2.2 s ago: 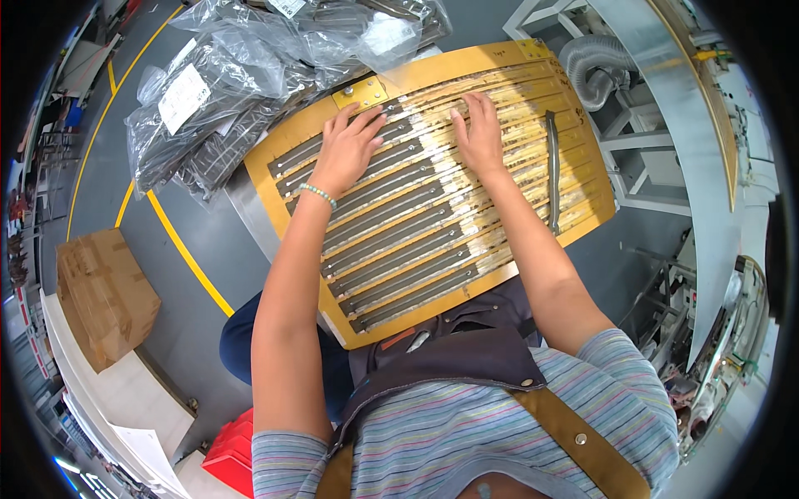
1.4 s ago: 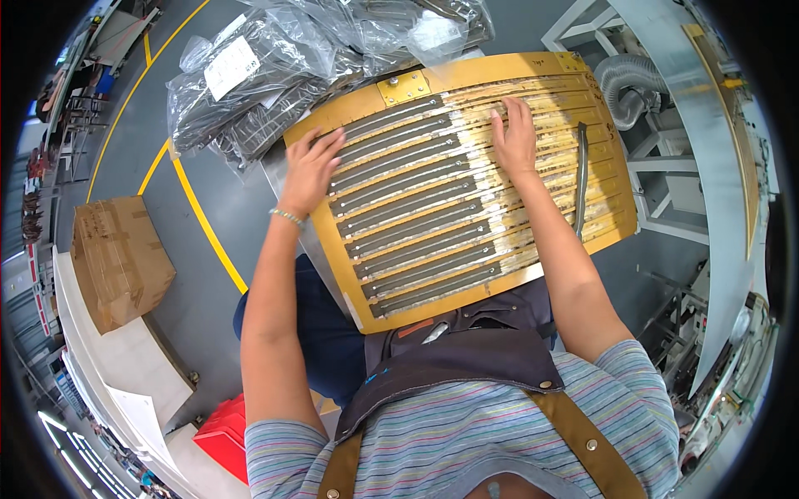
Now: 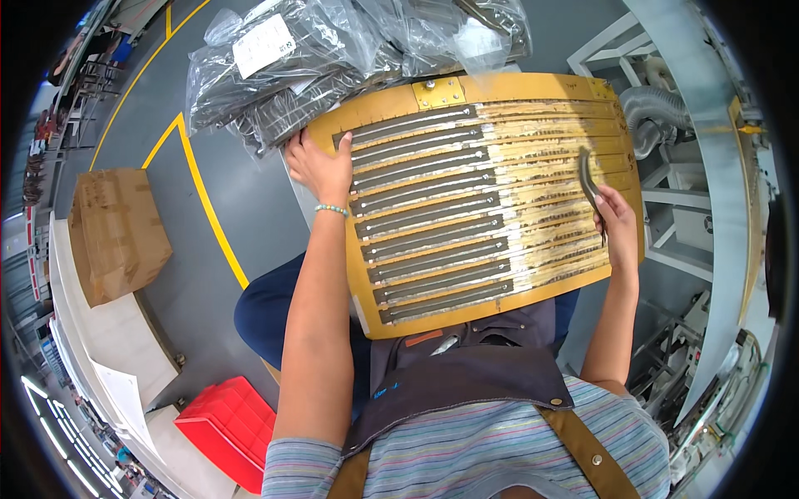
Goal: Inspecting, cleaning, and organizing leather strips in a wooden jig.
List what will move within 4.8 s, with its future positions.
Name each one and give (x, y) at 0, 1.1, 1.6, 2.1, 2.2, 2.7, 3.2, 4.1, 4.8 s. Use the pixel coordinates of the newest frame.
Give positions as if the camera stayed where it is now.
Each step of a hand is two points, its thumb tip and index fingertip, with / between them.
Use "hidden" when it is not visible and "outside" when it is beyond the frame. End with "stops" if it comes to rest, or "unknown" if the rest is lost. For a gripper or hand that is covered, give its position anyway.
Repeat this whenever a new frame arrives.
yellow slotted jig with metal hinge plates: (481, 200) (482, 201) (486, 204) (488, 209) (487, 208) (492, 214) (493, 217) (502, 229) (502, 229)
left hand: (347, 136)/(305, 128) (331, 228)/(303, 226) (332, 223)/(305, 222) (333, 222)/(307, 222) (331, 221)/(304, 221) (357, 240)/(333, 220) (428, 243)/(428, 206) (367, 280)/(361, 255) (387, 320)/(388, 285)
right hand: (596, 198)/(592, 186) (334, 206)/(323, 168) (372, 222)/(361, 181) (422, 232)/(428, 188) (385, 239)/(393, 194) (472, 249)/(474, 214) (543, 262)/(552, 236) (549, 270)/(564, 246) (548, 270)/(562, 246)

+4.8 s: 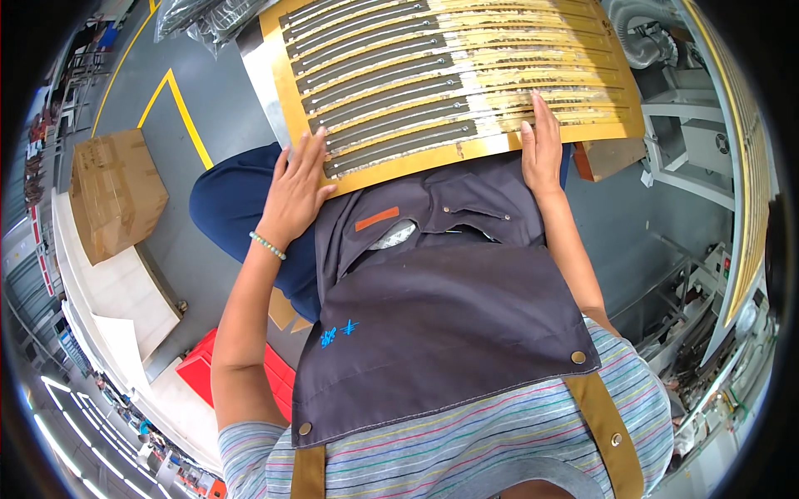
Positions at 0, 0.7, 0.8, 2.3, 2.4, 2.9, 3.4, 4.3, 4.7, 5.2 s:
yellow slotted jig with metal hinge plates: (452, 69) (453, 67) (452, 67) (450, 58) (453, 59) (499, 114) (675, 159) (714, 236) stops
left hand: (337, 183)/(333, 140) (367, 174)/(378, 141) (391, 180)/(405, 148) (326, 157)/(292, 155) (320, 153)/(288, 152) (220, 217)/(244, 211) (231, 162)/(278, 136) (654, 93)/(638, 98) (666, 128)/(646, 103) (669, 135)/(652, 105)
right hand: (524, 123)/(536, 96) (523, 122)/(534, 96) (523, 121)/(533, 96) (584, 127)/(571, 112) (579, 122)/(570, 110) (617, 207)/(613, 158) (693, 330)/(707, 294) (647, 304)/(659, 276) (652, 294)/(662, 267) (649, 295)/(660, 265)

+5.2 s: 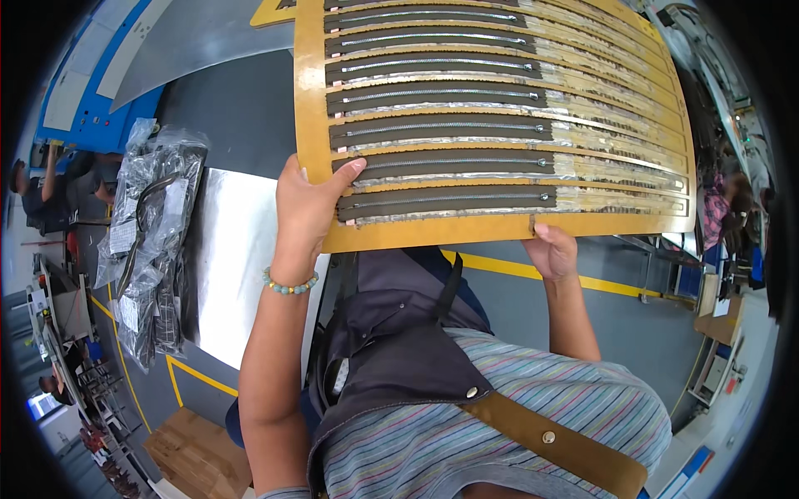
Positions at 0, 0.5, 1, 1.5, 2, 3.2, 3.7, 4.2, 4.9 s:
yellow slotted jig with metal hinge plates: (518, 112) (522, 106) (519, 94) (516, 98) (538, 31) (525, 38) (470, 50) (468, 33) (456, 25)
yellow slotted jig with handwritten markings: (275, 11) (275, 11) (275, 11) (275, 11) outside (336, 244) (287, 292) (283, 274) (268, 256)
batch of dark zipper strips: outside outside outside outside outside (236, 244) (237, 384) (246, 355) (243, 335)
left hand: (362, 163)/(339, 155) (353, 130)/(331, 133) (346, 116)/(327, 123) (287, 97)/(294, 97) (395, 20)/outside (295, 337)/(291, 311) (307, 400)/(306, 382) (305, 367)/(305, 349) (317, 303)/(329, 291)
right hand: (542, 231)/(530, 193) (538, 231)/(528, 188) (535, 230)/(527, 190) (543, 237)/(532, 189) (666, 212)/(666, 149) (628, 176)/(626, 137) (439, 125)/(423, 118) (430, 86)/(425, 76) outside

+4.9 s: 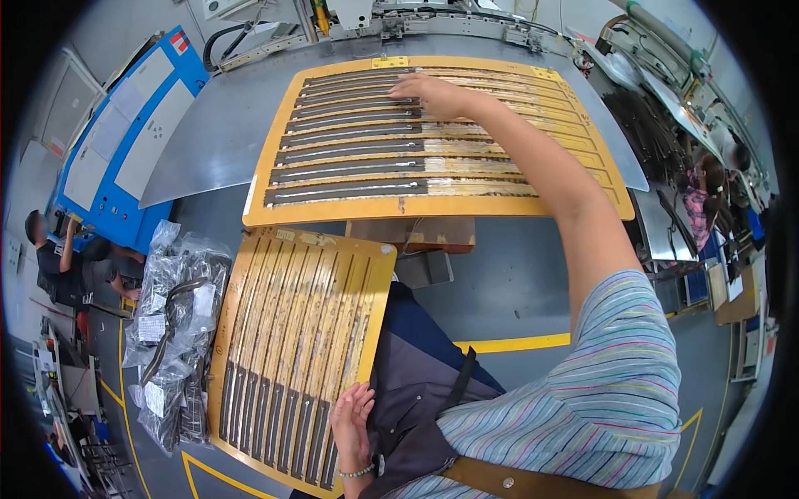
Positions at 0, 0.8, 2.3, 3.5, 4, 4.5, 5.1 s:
yellow slotted jig with metal hinge plates: (431, 135) (429, 137) (439, 96) (409, 120) stops
yellow slotted jig with handwritten markings: (300, 353) (299, 356) (295, 355) (296, 364) (319, 349) (320, 357) (311, 352)
batch of dark zipper strips: (277, 424) (279, 422) (282, 428) (281, 430) (292, 409) (290, 420) (324, 456)
left hand: (346, 395)/(355, 384) (348, 406)/(357, 398) (351, 408)/(359, 399) (279, 475)/(276, 476) (305, 455)/(292, 462) (341, 467)/(325, 466) (331, 461)/(329, 461)
right hand: (428, 97)/(393, 96) (421, 115)/(385, 117) (480, 141)/(484, 106) (345, 266)/(345, 236) (370, 237)/(363, 215) (338, 322)/(335, 295) (345, 457)/(326, 454)

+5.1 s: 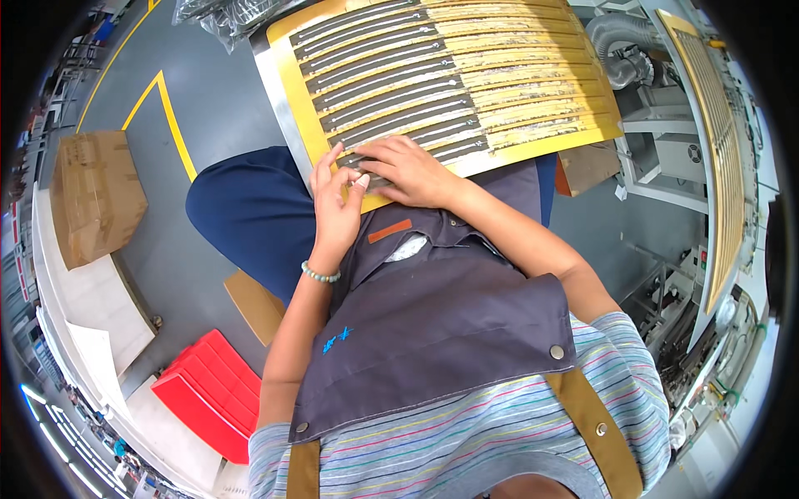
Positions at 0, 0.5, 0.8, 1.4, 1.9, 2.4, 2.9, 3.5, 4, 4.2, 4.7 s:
batch of dark zipper strips: (406, 168) (386, 172) (376, 150) (379, 113) (389, 65) (358, 77) (347, 67) (345, 62) (342, 59) (354, 50) (357, 44)
left hand: (365, 180)/(358, 179) (362, 168)/(358, 173) (336, 146)/(332, 143) (330, 123)/(325, 119) (324, 105)/(317, 103) (322, 90)/(314, 84) (311, 72)/(310, 72) (307, 63)/(301, 59) (322, 56)/(316, 54) (323, 47)/(316, 43) (344, 35)/(341, 36)
right hand: (377, 191)/(366, 168) (387, 168)/(372, 155) (379, 154)/(360, 134) (368, 112)/(363, 89) (380, 74)/(374, 58) (365, 79)/(352, 65) (352, 69)/(343, 52) (350, 62)/(343, 41) (354, 65)/(336, 28) (361, 56)/(353, 41) (363, 44)/(354, 24)

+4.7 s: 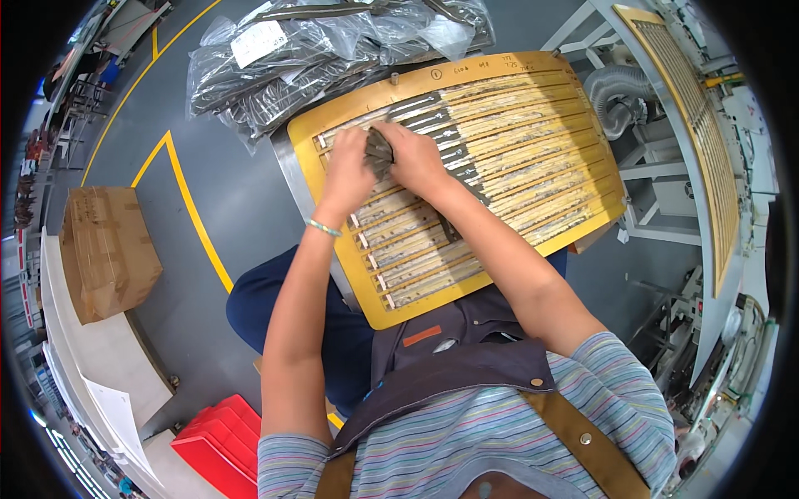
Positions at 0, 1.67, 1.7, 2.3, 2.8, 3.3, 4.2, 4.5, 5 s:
yellow slotted jig with handwritten markings: (462, 181) (438, 164) (443, 161) (452, 174) stops
batch of dark zipper strips: (381, 153) (302, 367) (302, 367) hidden hidden hidden hidden hidden hidden
left hand: (369, 145)/(365, 146) (246, 350)/(234, 352) (235, 341)/(224, 341) (307, 152)/(303, 139) (300, 41)/(292, 31) (299, 13)/(295, 4) (314, 24)/(309, 15) (317, 25)/(313, 13) (321, 26)/(314, 6)
right hand: (387, 153)/(377, 132) (420, 275)/(405, 251) (409, 285)/(392, 257) (398, 7)/outside outside (307, 15)/outside outside (328, 2)/outside outside

